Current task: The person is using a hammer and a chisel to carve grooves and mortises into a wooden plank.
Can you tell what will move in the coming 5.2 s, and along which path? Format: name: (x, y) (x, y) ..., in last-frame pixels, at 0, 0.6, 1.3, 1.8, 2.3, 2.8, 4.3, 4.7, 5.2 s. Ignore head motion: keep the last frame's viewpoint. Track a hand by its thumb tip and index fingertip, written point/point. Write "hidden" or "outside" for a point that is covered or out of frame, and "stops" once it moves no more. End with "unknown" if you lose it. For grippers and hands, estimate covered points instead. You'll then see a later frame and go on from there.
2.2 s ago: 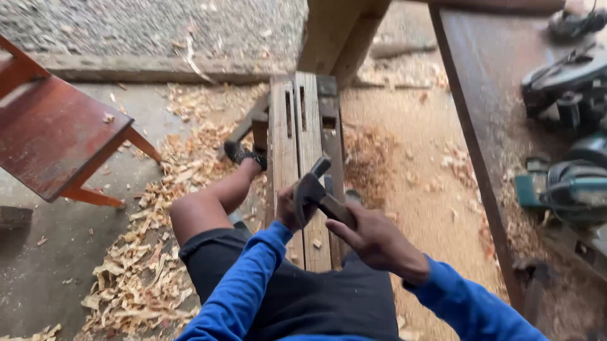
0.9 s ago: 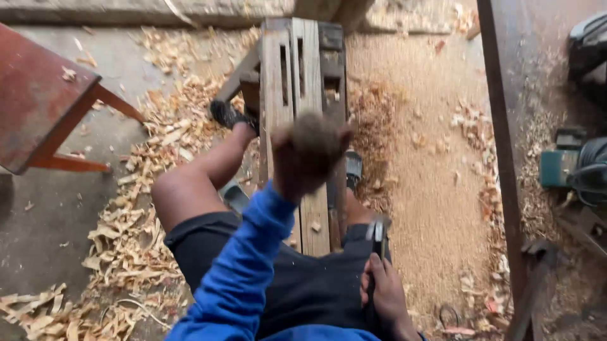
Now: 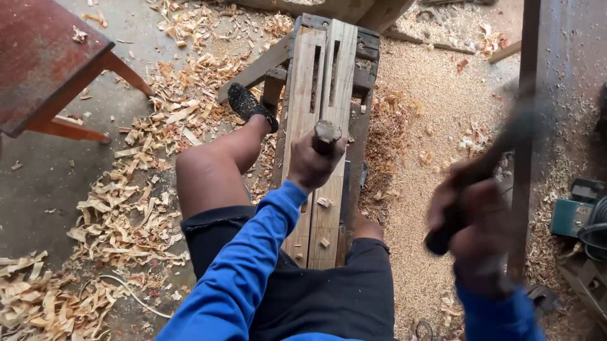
claw hammer with dark handle: (486, 169) (453, 45) (342, 128) (404, 177) (396, 221) (421, 166) (349, 101) (352, 137) (403, 266)
wooden-handled chisel: (323, 144) (318, 134) (310, 139) (288, 164) (313, 144) (318, 143) (312, 130) (326, 166) (289, 186)
left hand: (346, 142)/(336, 139) (337, 132)/(329, 137) (325, 139)/(319, 147) (328, 151)/(312, 159) (338, 139)/(329, 145) (341, 142)/(332, 139) (328, 128)/(317, 134) (342, 165)/(342, 166) (307, 224)/(307, 208)
right hand: (480, 188)/(455, 173) (399, 85)/(398, 82) (334, 139)/(352, 145) (395, 176)/(392, 190) (390, 220)/(385, 233) (424, 174)/(403, 163) (338, 105)/(352, 115) (343, 145)/(353, 154) (396, 259)/(392, 269)

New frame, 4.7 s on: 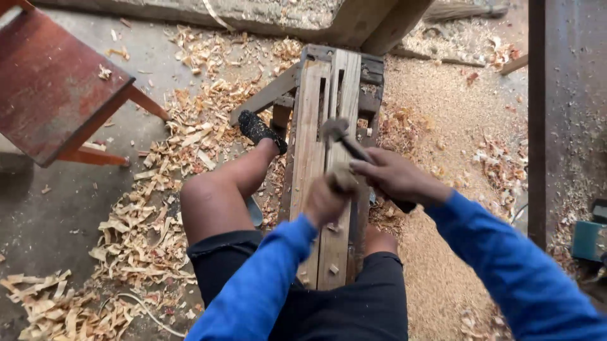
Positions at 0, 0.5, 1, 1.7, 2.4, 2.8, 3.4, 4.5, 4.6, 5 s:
claw hammer with dark handle: (362, 157) (417, 285) (400, 289) (399, 289) outside outside (343, 317) (398, 305) (396, 304) (396, 297)
wooden-handled chisel: (337, 185) (301, 203) (322, 133) (332, 283) (326, 271) (327, 264) (324, 251) (332, 170) (325, 167) (302, 210)
left hand: (353, 184)/(353, 185) (319, 241)/(319, 225) (350, 138)/(335, 111) (355, 303)/(341, 289) (343, 297)/(334, 294) (342, 291)/(339, 287) (332, 283)/(338, 281) (353, 171)/(343, 161) (347, 169)/(336, 166) (326, 188)/(315, 199)
right hand: (353, 165)/(363, 173) (409, 277)/(405, 288) (395, 279)/(391, 290) (395, 281)/(390, 291) outside outside (353, 329)/(362, 316) (387, 312)/(392, 322) (384, 312)/(391, 322) (384, 303)/(387, 311)

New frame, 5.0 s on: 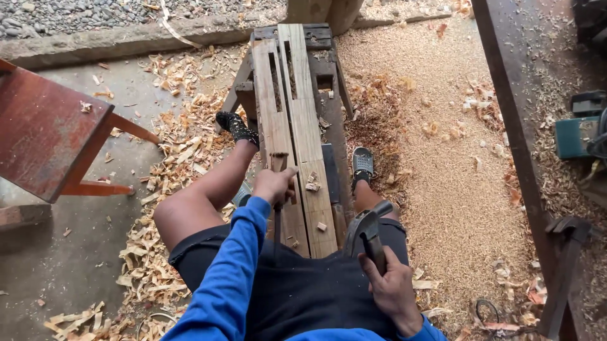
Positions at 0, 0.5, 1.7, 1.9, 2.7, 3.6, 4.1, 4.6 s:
claw hammer with dark handle: (374, 249) (371, 246) (366, 229) (323, 201) (360, 229) (376, 259) (365, 249) (367, 249)
wooden-handled chisel: (278, 194) (264, 151) (291, 176) (286, 180) (293, 157) (265, 137) (267, 176) (290, 184)
left hand: (295, 168)/(290, 182) (287, 134)/(278, 147) (312, 167)/(299, 165) (311, 169)/(301, 170) (313, 150)/(307, 150) (260, 98)/(264, 120) (287, 169)/(278, 161) (313, 178)/(305, 177)
right hand: (362, 257)/(369, 266) (356, 253)/(362, 263) (348, 239)/(355, 226) (319, 221)/(339, 206) (351, 236)/(353, 242) (377, 251)/(368, 266) (364, 243)/(358, 258) (366, 243)/(360, 259)

